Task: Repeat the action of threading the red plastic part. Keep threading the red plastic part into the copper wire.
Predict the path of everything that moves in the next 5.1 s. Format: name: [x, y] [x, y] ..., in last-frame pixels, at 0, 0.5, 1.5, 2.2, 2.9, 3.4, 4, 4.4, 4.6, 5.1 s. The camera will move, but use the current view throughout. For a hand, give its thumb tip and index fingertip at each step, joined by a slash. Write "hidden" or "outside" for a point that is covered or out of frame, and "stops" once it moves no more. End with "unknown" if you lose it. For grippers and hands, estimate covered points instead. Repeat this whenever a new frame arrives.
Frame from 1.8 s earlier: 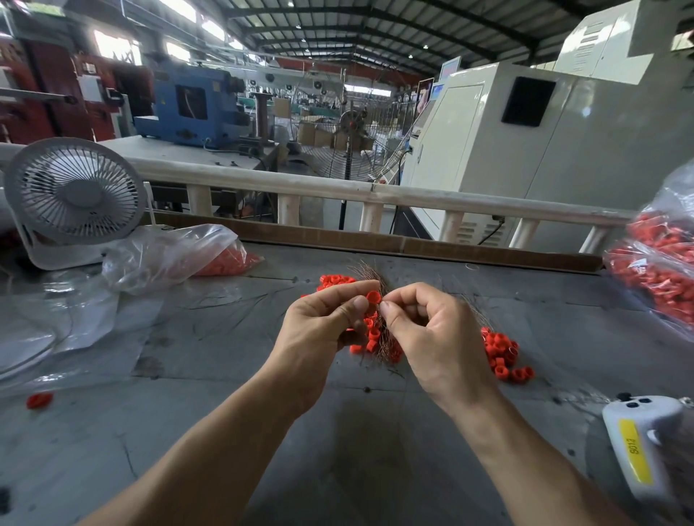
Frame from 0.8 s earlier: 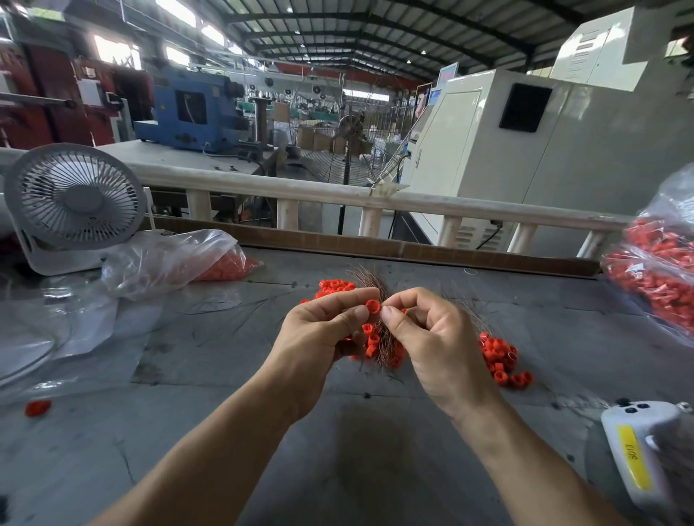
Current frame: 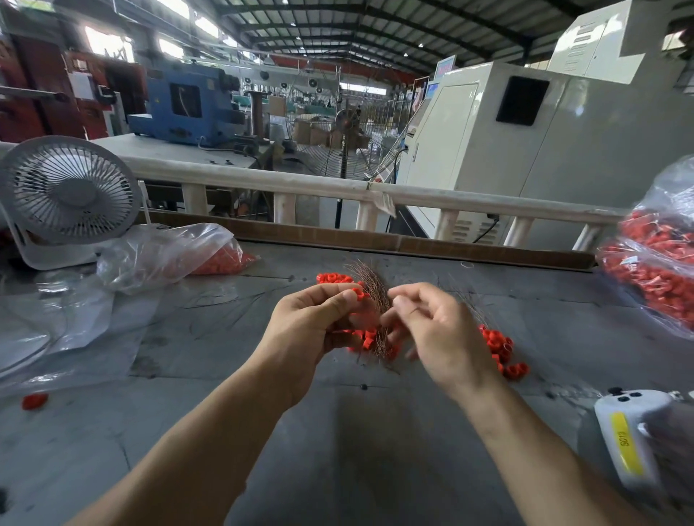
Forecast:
small red plastic cap: [359, 292] [354, 298] [364, 295] [375, 296] [374, 299] [375, 303] [372, 303] [378, 302] [386, 302] hidden
thin copper wire: hidden hidden [376, 302] hidden hidden hidden hidden [365, 287] [373, 299] hidden
left hand: [351, 297]/[359, 294] [347, 300]/[354, 299] [356, 299]/[365, 298] [366, 302]/[374, 294] [366, 299]/[377, 300] [366, 304]/[383, 309] [367, 300]/[377, 300] [361, 306]/[377, 300] [357, 315]/[372, 311] [354, 324]/[370, 324]
right hand: [396, 298]/[387, 298] [415, 324]/[414, 310] [379, 301]/[380, 300] [381, 304]/[381, 296] [370, 309]/[372, 296] [383, 306]/[381, 301] [375, 304]/[372, 293] [372, 306]/[369, 291] [377, 306]/[378, 287] [473, 332]/[470, 339]

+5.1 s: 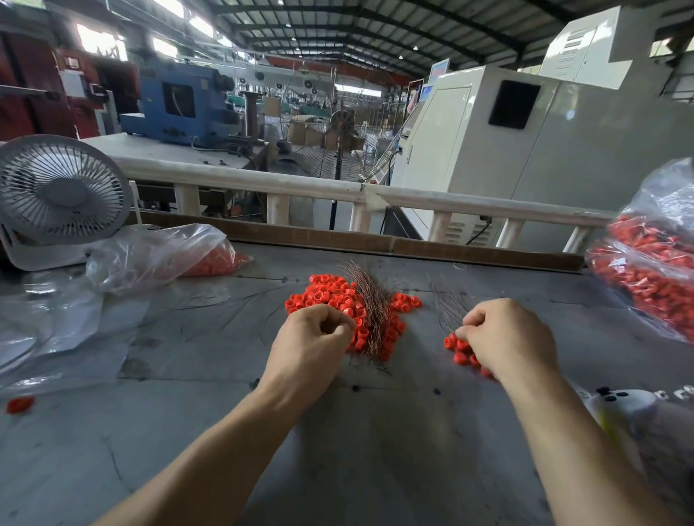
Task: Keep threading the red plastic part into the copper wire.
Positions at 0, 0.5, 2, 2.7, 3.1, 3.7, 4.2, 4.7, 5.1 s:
left hand: [346, 326]/[362, 325] [339, 332]/[347, 332] [349, 336]/[351, 327] [355, 315]/[356, 314] [362, 311]/[363, 312] [363, 316]/[365, 318] [388, 317]/[370, 325] [386, 346]/[372, 340] [357, 300]/[339, 339]
right hand: [464, 333]/[462, 340] [418, 317]/[415, 313] [386, 315]/[385, 315] [359, 309]/[353, 302] [373, 314]/[366, 307] [370, 315]/[363, 312] [377, 313]/[367, 307] [434, 267]/[423, 266] [420, 293]/[410, 294]

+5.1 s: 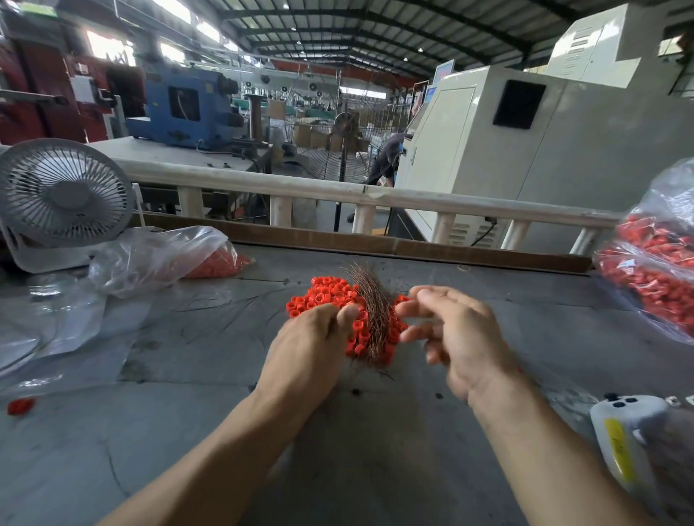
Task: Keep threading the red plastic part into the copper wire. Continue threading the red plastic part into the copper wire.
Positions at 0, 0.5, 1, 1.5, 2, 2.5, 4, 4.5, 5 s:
small red plastic cap: hidden hidden [347, 297] [348, 287] [356, 293] [359, 295] [363, 298] stops
left hand: [357, 303]/[339, 342] [360, 344]/[344, 336] [344, 303]/[350, 291] [343, 296]/[356, 285] [345, 295]/[367, 292] [351, 294]/[369, 294] [353, 302]/[365, 298] [356, 299]/[366, 308] [354, 306]/[369, 298]
right hand: [422, 296]/[411, 297] [383, 318]/[373, 325] [376, 308]/[364, 306] [373, 298]/[369, 301] [374, 298]/[368, 301] [369, 301]/[363, 305] [370, 301]/[369, 304] [374, 303]/[370, 300] [374, 302]/[370, 307]

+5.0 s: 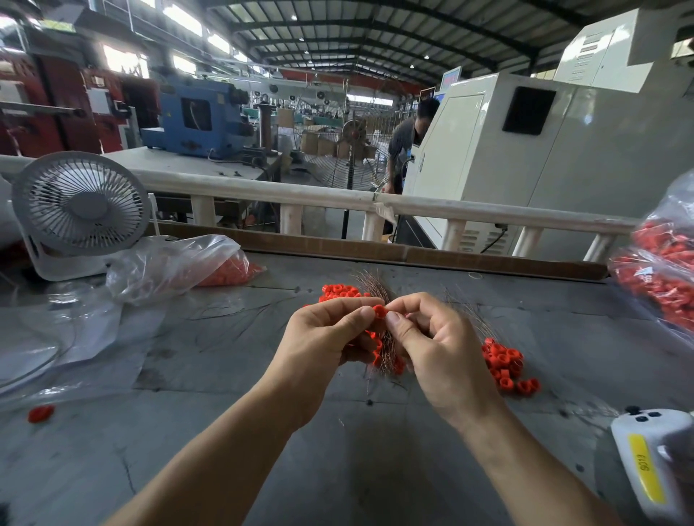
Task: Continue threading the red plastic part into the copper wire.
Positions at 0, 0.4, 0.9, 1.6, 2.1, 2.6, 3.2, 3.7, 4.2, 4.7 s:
small red plastic cap: [378, 311] [376, 307] [377, 312] [377, 315] [375, 316] [373, 307] [367, 306] [365, 306] [367, 309] [378, 310]
left hand: [368, 316]/[382, 308] [364, 311]/[378, 303] [367, 317]/[382, 305] [363, 320]/[379, 308] [360, 322]/[377, 311] [362, 312]/[377, 305] [359, 311]/[371, 313] [354, 310]/[363, 313] [357, 313]/[367, 316] [363, 313]/[374, 315]
right hand: [388, 312]/[383, 317] [391, 314]/[381, 309] [390, 316]/[382, 316] [389, 317]/[379, 323] [389, 317]/[380, 322] [392, 317]/[379, 300] [398, 319]/[385, 304] [428, 341]/[422, 342] [424, 331]/[421, 339] [384, 311]/[382, 306]

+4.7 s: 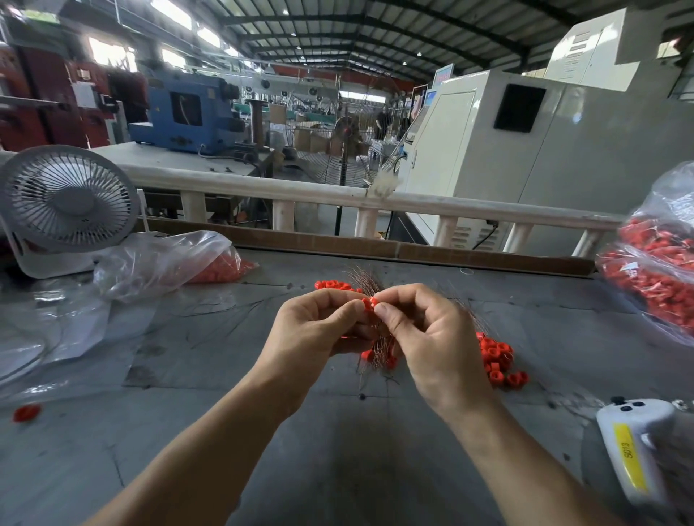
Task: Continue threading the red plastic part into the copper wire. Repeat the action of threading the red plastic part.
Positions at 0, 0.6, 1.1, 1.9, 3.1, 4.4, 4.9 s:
small red plastic cap: [370, 305] [367, 306] [362, 310] [364, 308] hidden [367, 310] [360, 326]
thin copper wire: hidden hidden hidden hidden hidden [322, 273] [349, 314]
left hand: [356, 309]/[366, 310] [359, 309]/[368, 309] [355, 308]/[366, 315] [363, 307]/[371, 311] [366, 313]/[371, 315] [354, 308]/[359, 304] [344, 310]/[346, 310]
right hand: [376, 306]/[374, 301] [373, 313]/[371, 308] [363, 313]/[364, 309] [374, 308]/[370, 302] [380, 311]/[373, 313] [363, 317]/[359, 295] [358, 329]/[358, 321]

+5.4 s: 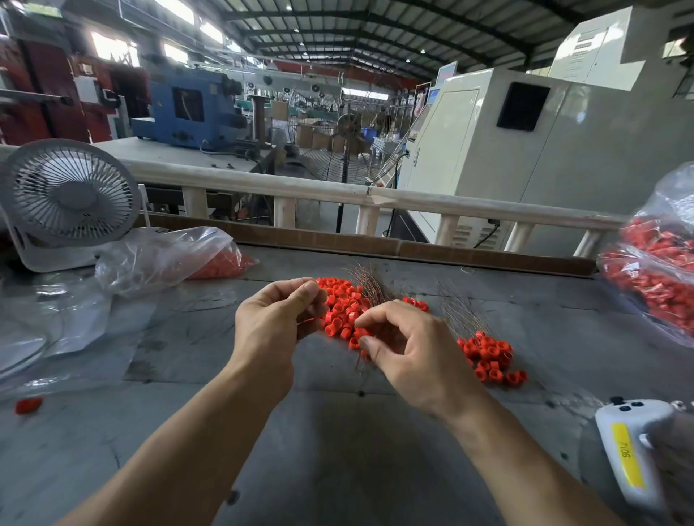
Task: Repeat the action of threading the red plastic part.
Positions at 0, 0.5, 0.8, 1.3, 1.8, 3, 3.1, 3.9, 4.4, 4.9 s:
small red plastic cap: hidden hidden hidden hidden hidden [355, 300] [356, 296] [362, 294] [369, 302] [366, 302]
left hand: [316, 286]/[318, 288] [327, 307]/[337, 309] [335, 320]/[342, 330] [335, 319]/[344, 328] [336, 327]/[342, 335] [354, 311]/[350, 299] [356, 308]/[356, 292] [364, 307]/[361, 292] [359, 309]/[363, 300] [355, 307]/[368, 296]
right hand: [362, 340]/[357, 327] [476, 322]/[476, 323] [474, 328]/[475, 328] [456, 332]/[454, 336] [469, 315]/[467, 329] [467, 272]/[457, 259] [437, 290]/[425, 270] [374, 304]/[370, 306] [379, 305]/[375, 309] [376, 310]/[373, 314]

